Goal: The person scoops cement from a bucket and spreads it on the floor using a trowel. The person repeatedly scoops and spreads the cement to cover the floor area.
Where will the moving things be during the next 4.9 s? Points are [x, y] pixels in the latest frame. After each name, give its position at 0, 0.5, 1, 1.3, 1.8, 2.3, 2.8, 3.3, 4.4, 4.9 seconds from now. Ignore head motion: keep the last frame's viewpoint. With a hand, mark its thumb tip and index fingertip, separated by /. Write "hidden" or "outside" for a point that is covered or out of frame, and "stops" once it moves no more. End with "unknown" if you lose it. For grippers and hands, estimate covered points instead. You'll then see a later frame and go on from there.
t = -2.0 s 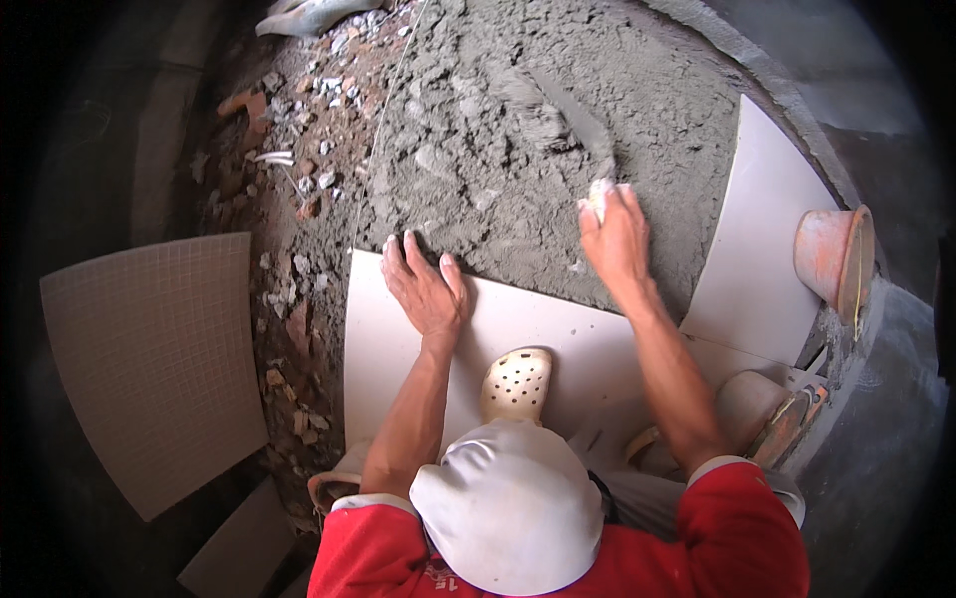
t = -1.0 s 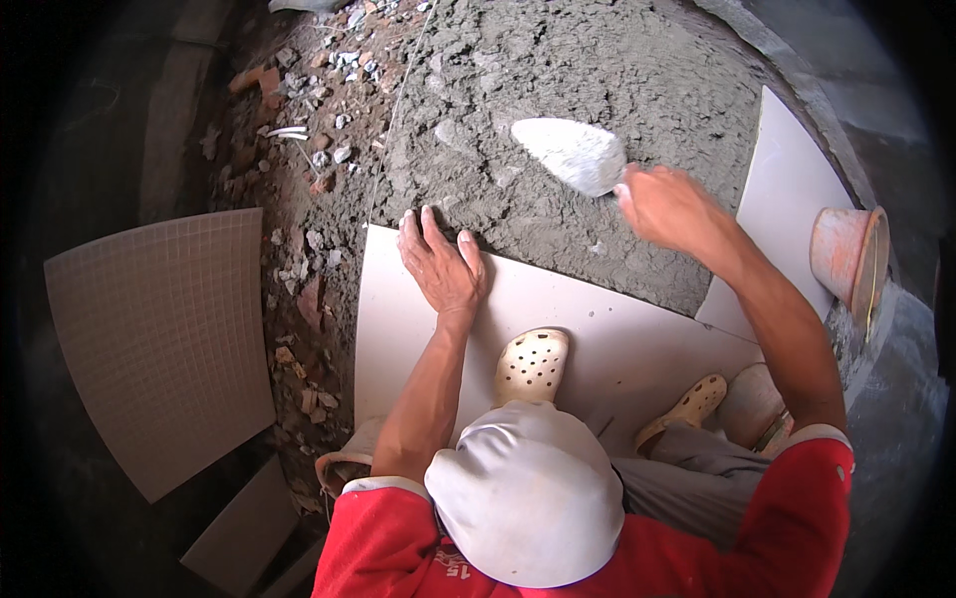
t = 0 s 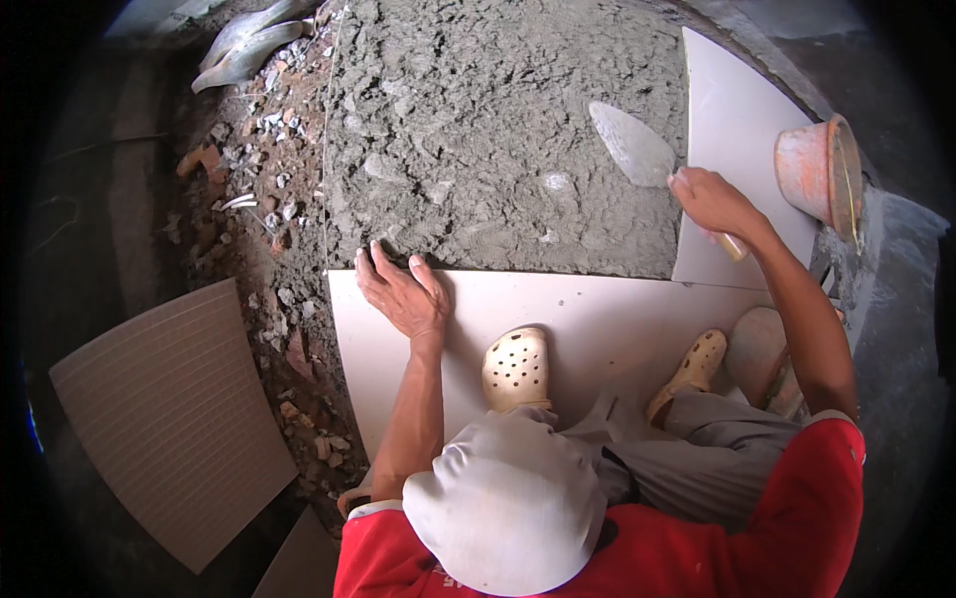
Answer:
steel trowel with wooden handle: [645, 155] [652, 204] [842, 364] [796, 379] [779, 408] [711, 447] [731, 423] [768, 389] [752, 133] [683, 161]
orange bucket of cement: [765, 356] [765, 356] [765, 356] [765, 356] [757, 365] [751, 406] [764, 401] [773, 377] [768, 369] [768, 369]
left hand: [415, 259]/[372, 244] [413, 258]/[371, 243] [464, 199]/[439, 164] [763, 287]/[737, 253] [806, 329]/[782, 331] [800, 398]/[787, 399] [803, 385]/[789, 388] [802, 327]/[777, 336] [430, 245]/[423, 227] [439, 253]/[417, 228]
right hand: [672, 177]/[686, 195] [679, 239]/[684, 259] [838, 418]/[838, 414] [800, 406]/[802, 407] [775, 443]/[775, 439] [713, 455]/[710, 459] [733, 434]/[720, 440] [765, 441]/[754, 437] [714, 189]/[728, 176] [704, 181]/[705, 202]

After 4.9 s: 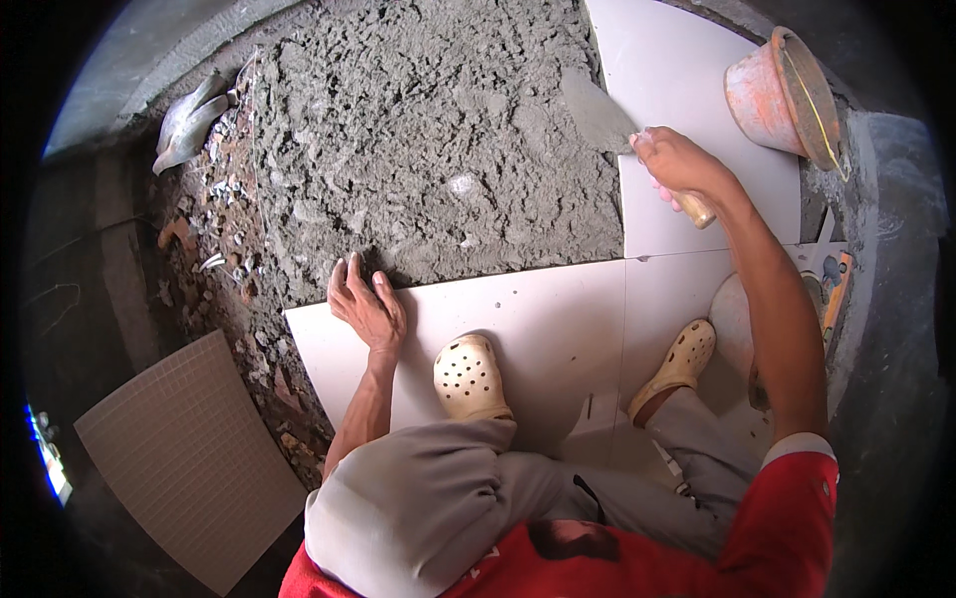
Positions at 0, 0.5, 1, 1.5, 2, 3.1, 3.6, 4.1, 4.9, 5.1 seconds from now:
steel trowel with wooden handle: [605, 123] [620, 85] [616, 190] [560, 94] [521, 108] [774, 336] [784, 311] [715, 223] [614, 217] [348, 321]
orange bucket of cement: [747, 332] [747, 332] [747, 332] [747, 332] [747, 332] [747, 332] [771, 325] [670, 384] [336, 404] [327, 423]
left hand: [378, 275]/[353, 256] [382, 278]/[357, 257] [383, 278]/[358, 259] [385, 280]/[358, 262] [386, 282]/[360, 263] [758, 314]/[723, 293] [795, 278]/[766, 282] [666, 309]/[589, 266] [203, 463]/[226, 437] [214, 458]/[243, 439]
right hand: [633, 137]/[644, 161] [651, 92]/[657, 123] [648, 206]/[655, 233] [584, 115]/[573, 140] [555, 132]/[555, 157] [781, 367]/[783, 367] [784, 337]/[792, 328] [769, 283]/[769, 249] [724, 244]/[710, 215] [470, 320]/[456, 280]

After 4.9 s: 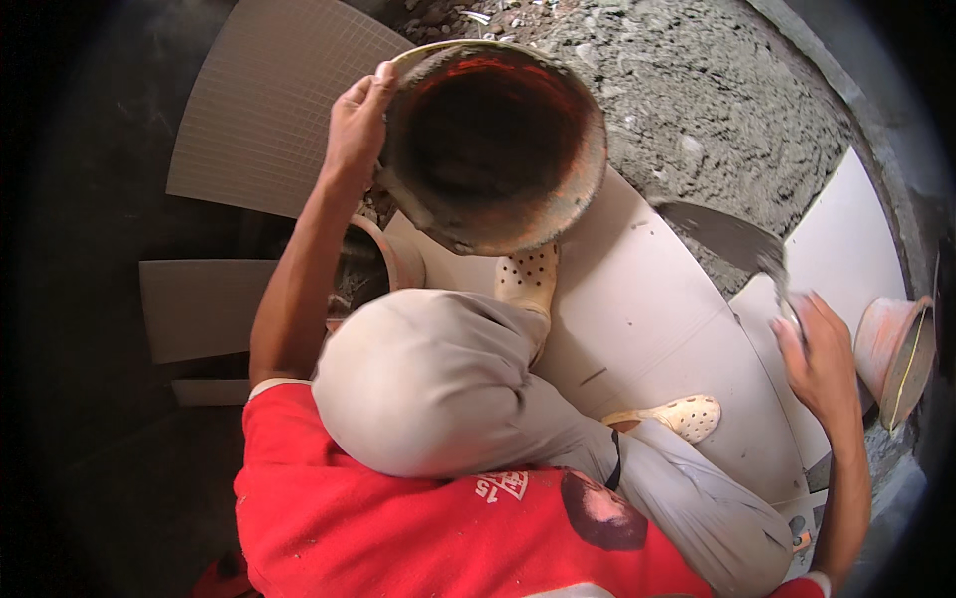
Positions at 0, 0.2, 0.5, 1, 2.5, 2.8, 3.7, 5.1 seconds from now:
steel trowel with wooden handle: [742, 244] [575, 115] [510, 120] [544, 143] [566, 42] outside [655, 31] [649, 43]
orange bucket of cement: [493, 147] [466, 141] [429, 128] [449, 126] [452, 159] [453, 160] [451, 165] [453, 171]
left hand: [386, 61]/[406, 80] [388, 73]/[409, 95] [391, 66]/[409, 95] [389, 72]/[408, 105] [325, 140]/[350, 153] [324, 141]/[350, 153] [325, 143]/[347, 159] [328, 142]/[344, 159]
right hand: [785, 326]/[791, 304] [641, 178]/[653, 159] [531, 156]/[534, 144] [559, 174]/[578, 174] [613, 92]/[617, 113] [633, 27]/[607, 37] [675, 47]/[692, 58] [687, 55]/[697, 58]

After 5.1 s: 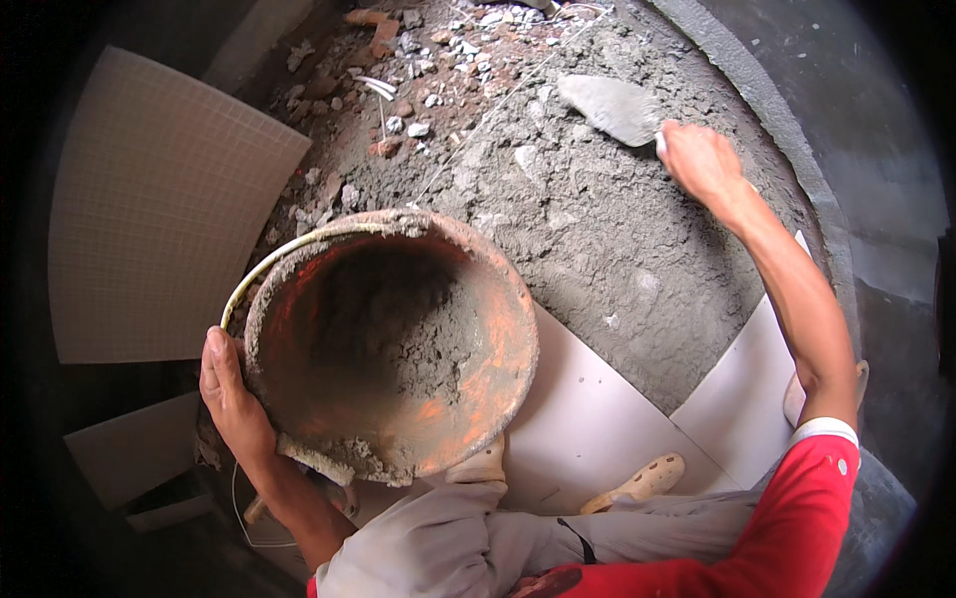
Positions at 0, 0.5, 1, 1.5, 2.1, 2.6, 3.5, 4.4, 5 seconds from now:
steel trowel with wooden handle: [623, 114] [678, 91] [670, 70] [645, 50] [642, 61] [644, 86] [560, 112] [622, 157] [602, 201]
orange bucket of cement: [391, 347] [391, 345] [393, 341] [392, 339] [390, 346] [372, 360] [358, 376] [368, 372] [399, 388]
left hand: [210, 333]/[239, 352] [208, 329]/[237, 353] [211, 325]/[238, 348] [212, 325]/[239, 353] [212, 338]/[241, 363] [222, 394]/[245, 382] [256, 469]/[252, 435] [249, 466]/[254, 432] [258, 463]/[272, 439]
right hand: [671, 137]/[679, 139] [699, 117]/[709, 128] [690, 88]/[686, 102] [674, 62]/[683, 73] [683, 106]/[688, 98] [666, 155]/[676, 142] [605, 112]/[604, 110] [666, 201]/[668, 182] [682, 281]/[678, 254]

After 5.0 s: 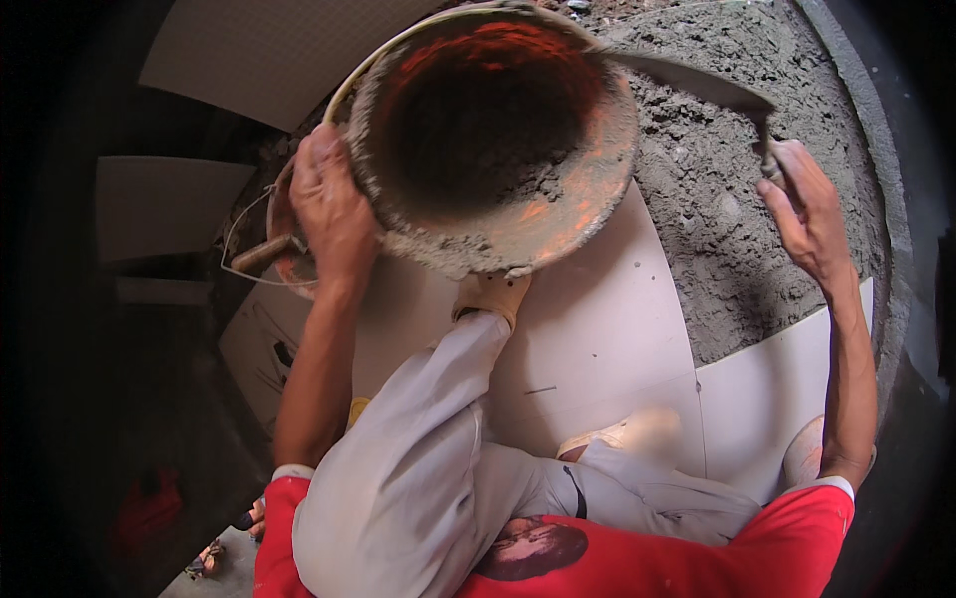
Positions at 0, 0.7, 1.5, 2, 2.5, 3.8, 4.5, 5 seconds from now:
steel trowel with wooden handle: [717, 90] [584, 149] [512, 210] [505, 170] [801, 163] [748, 277] [728, 274] [771, 264]
orange bucket of cement: [493, 142] [521, 162] [520, 163] [497, 124] [482, 110] [494, 116] [493, 125] [485, 118]
left hand: [328, 143]/[350, 142] [388, 84]/[410, 113] [358, 119]/[391, 136] [333, 74]/[368, 75] [317, 64]/[342, 61] [345, 44]/[367, 49] [348, 39]/[368, 45] [336, 52]/[359, 55]
right hand: [766, 188]/[769, 167] [635, 190]/[635, 179] [538, 240]/[561, 238] [544, 207]/[574, 235] [805, 239]/[817, 229] [726, 349]/[744, 330] [749, 323]/[759, 324] [781, 303]/[777, 319]

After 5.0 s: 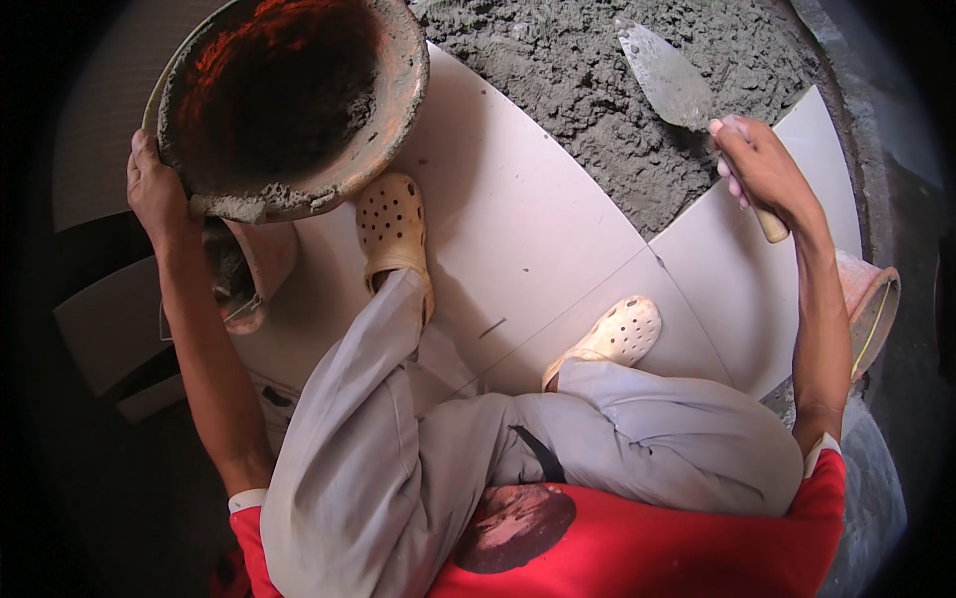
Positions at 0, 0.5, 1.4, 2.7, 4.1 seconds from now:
steel trowel with wooden handle: [677, 87] [679, 185] [365, 83] [290, 147] [572, 25]
orange bucket of cement: [291, 102] [288, 103] [281, 136] [273, 123] [276, 129]
left hand: [139, 139]/[162, 124] [135, 135]/[155, 124] [147, 146]/[176, 126] [145, 211]/[170, 183] [158, 220]/[182, 199]
right hand: [711, 125]/[718, 147] [726, 211]/[744, 229] [409, 59]/[427, 56] [344, 148]/[383, 138] [600, 47]/[610, 77]

